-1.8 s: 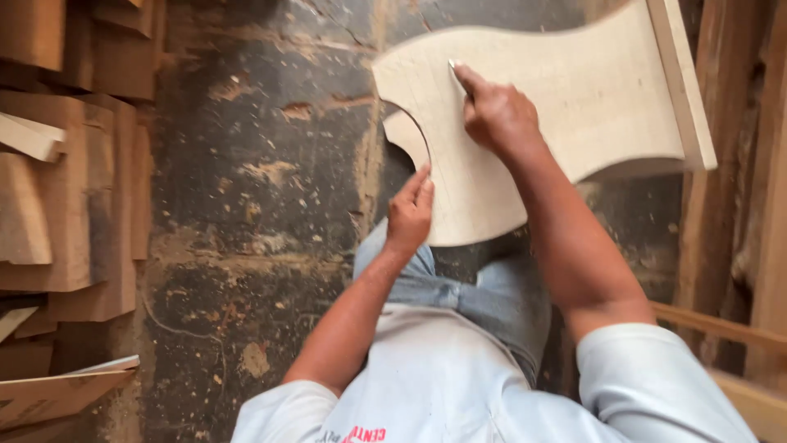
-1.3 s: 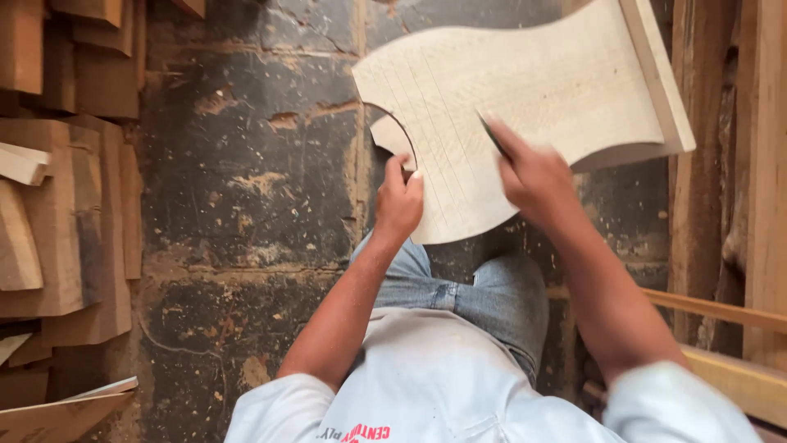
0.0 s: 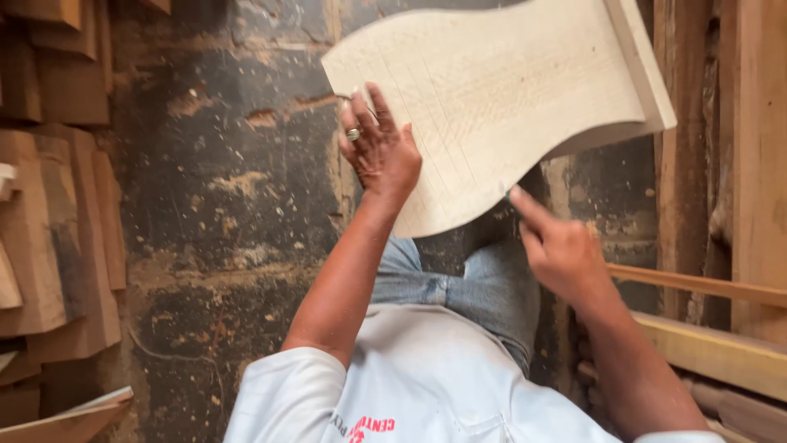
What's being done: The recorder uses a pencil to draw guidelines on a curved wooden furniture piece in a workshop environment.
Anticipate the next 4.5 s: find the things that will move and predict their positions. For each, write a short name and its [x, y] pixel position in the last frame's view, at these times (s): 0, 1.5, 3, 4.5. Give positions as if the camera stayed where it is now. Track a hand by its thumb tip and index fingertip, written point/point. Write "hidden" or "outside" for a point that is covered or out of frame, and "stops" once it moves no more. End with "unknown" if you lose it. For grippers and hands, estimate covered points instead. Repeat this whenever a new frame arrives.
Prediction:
green pencil-like marking knife: [510, 199] [439, 31] [480, 48] [540, 161]
left hand: [408, 124]/[363, 86] [417, 83]/[395, 45] [418, 71]/[389, 34] [419, 74]/[390, 38]
right hand: [521, 220]/[505, 186] [457, 54]/[442, 21] [495, 74]/[486, 35] [561, 179]/[541, 149]

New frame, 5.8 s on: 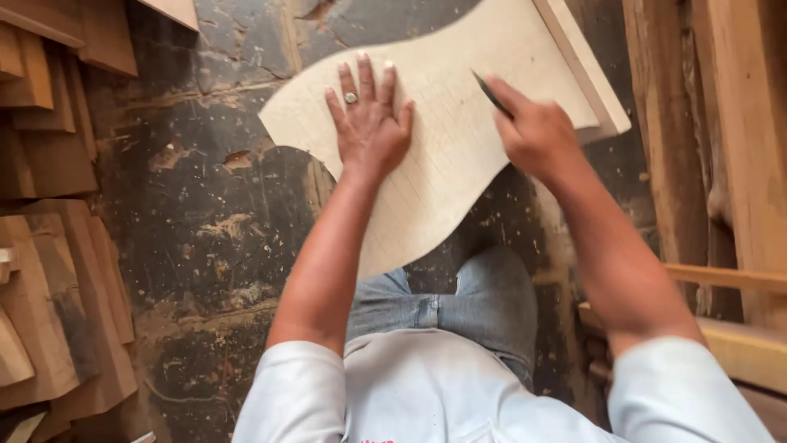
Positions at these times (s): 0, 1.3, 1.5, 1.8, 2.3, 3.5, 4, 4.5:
curved pale wooden stool: [443, 126] [438, 124] [437, 121] [439, 125] [432, 130] [418, 130] stops
green pencil-like marking knife: [491, 94] [474, 40] [469, 39] [506, 104] [492, 46] [483, 30] [539, 151] [490, 14]
left hand: [401, 94]/[373, 57] [408, 95]/[386, 56] [407, 95]/[388, 56] [411, 97]/[391, 55] [421, 90]/[391, 53] [440, 73]/[424, 31] stops
right hand: [504, 110]/[494, 72] [486, 64]/[474, 27] [483, 57]/[471, 23] [527, 127]/[508, 95] [505, 67]/[495, 27] [494, 50]/[487, 12] [561, 174]/[541, 143] [498, 35]/outside

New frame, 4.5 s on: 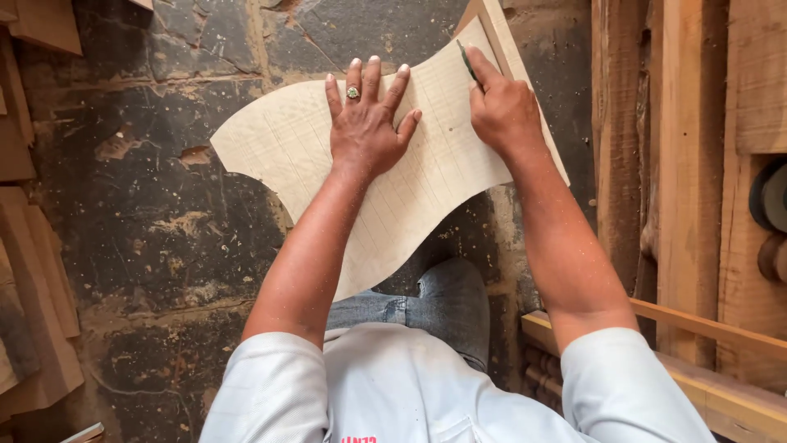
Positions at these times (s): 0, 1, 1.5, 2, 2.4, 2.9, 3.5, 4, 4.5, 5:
curved pale wooden stool: [393, 160] [393, 163] [389, 159] [391, 159] [393, 156] [394, 156] [390, 157] [395, 154] [438, 137] [441, 121]
green pencil-like marking knife: [469, 64] [495, 60] [494, 89] [520, 164] [532, 122] [484, 43] [543, 187] [511, 177] [536, 55] [504, 8]
left hand: [416, 110]/[401, 65] [419, 114]/[406, 69] [418, 110]/[404, 65] [417, 110]/[403, 66] [416, 109]/[401, 65] [414, 112]/[401, 68] [416, 110]/[403, 66] [434, 94]/[401, 87] [405, 64]/[389, 76] [378, 86]/[373, 98]
right hand: [475, 85]/[474, 45] [509, 83]/[506, 52] [510, 107]/[498, 82] [536, 191]/[523, 160] [543, 143]/[540, 102] [504, 70]/[493, 36] [561, 224]/[549, 185] [497, 192]/[492, 189] [526, 66]/[517, 61] [494, 20]/[489, 23]

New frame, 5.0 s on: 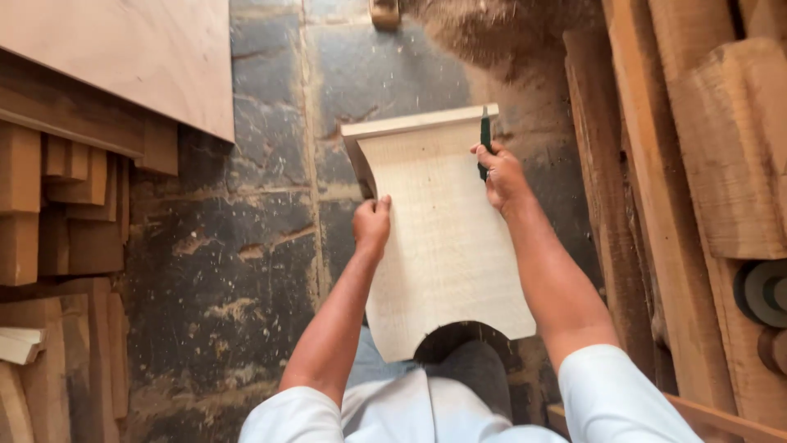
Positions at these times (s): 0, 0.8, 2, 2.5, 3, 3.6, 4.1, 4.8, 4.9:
green pencil-like marking knife: [486, 135] [472, 129] [539, 350] [459, 148] [482, 208] [535, 350] [454, 147] [501, 284] [507, 316]
left hand: [386, 194]/[382, 202] [404, 219]/[371, 190] [404, 218]/[370, 190] [400, 218]/[370, 189] [404, 221]/[373, 191] [409, 220]/[375, 191] stops
right hand: [478, 144]/[475, 146] [481, 155]/[479, 125] [553, 376]/[546, 344] [466, 167]/[464, 138] [494, 227]/[483, 199] [545, 375]/[540, 343] [464, 165]/[459, 135] [516, 313]/[503, 283] [517, 343]/[510, 312]

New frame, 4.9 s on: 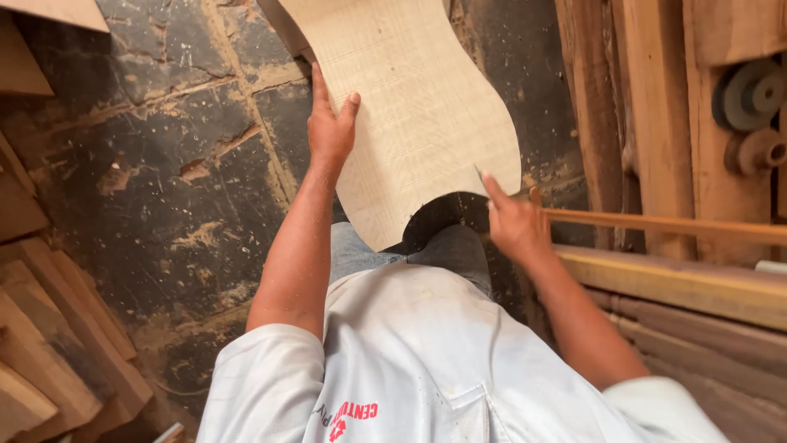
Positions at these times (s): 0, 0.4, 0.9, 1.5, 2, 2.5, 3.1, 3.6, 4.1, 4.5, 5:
curved pale wooden stool: [406, 101] [403, 89] [394, 74] [410, 90] [407, 75] [390, 65] [403, 84] [404, 81] [396, 72] [403, 70] [409, 92]
green pencil-like marking knife: [483, 180] [459, 78] outside [468, 180] [389, 54] outside [409, 141] [454, 154] outside [369, 55] [416, 206]
left hand: [358, 95]/[313, 63] [360, 86]/[315, 54] [356, 84]/[313, 52] [359, 89]/[317, 56] [346, 145]/[334, 121] [347, 181]/[339, 162] stops
right hand: [496, 205]/[486, 175] [469, 106]/[464, 62] outside [475, 209]/[470, 177] [404, 82]/[397, 41] outside [422, 167]/[418, 131] [465, 181]/[454, 144] outside [384, 82]/[374, 38] [440, 225]/[422, 196]

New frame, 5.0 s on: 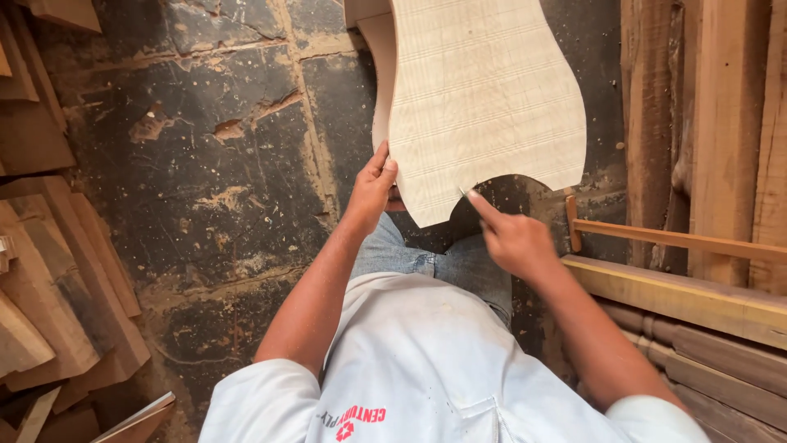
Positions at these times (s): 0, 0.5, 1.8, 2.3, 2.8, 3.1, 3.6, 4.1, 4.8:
curved pale wooden stool: [477, 80] [479, 61] [473, 66] [466, 47] [470, 49] [482, 70] [488, 98] [481, 70] [478, 58]
green pencil-like marking knife: [467, 197] outside [481, 182] outside [423, 41] [426, 145] [489, 243] [526, 203] [486, 28]
left hand: [394, 160]/[387, 139] [397, 161]/[392, 141] [393, 149]/[393, 128] [393, 155]/[400, 138] [395, 155]/[404, 139] [398, 149]/[405, 131] [394, 147]/[403, 129] [375, 176]/[385, 164] [392, 177]/[397, 164]
right hand: [489, 219]/[475, 187] [456, 11]/outside [490, 209]/[479, 171] outside [439, 76]/[431, 31] [433, 173]/[434, 132] [503, 271]/[498, 236] [526, 225]/[536, 185] [496, 67]/[495, 19]

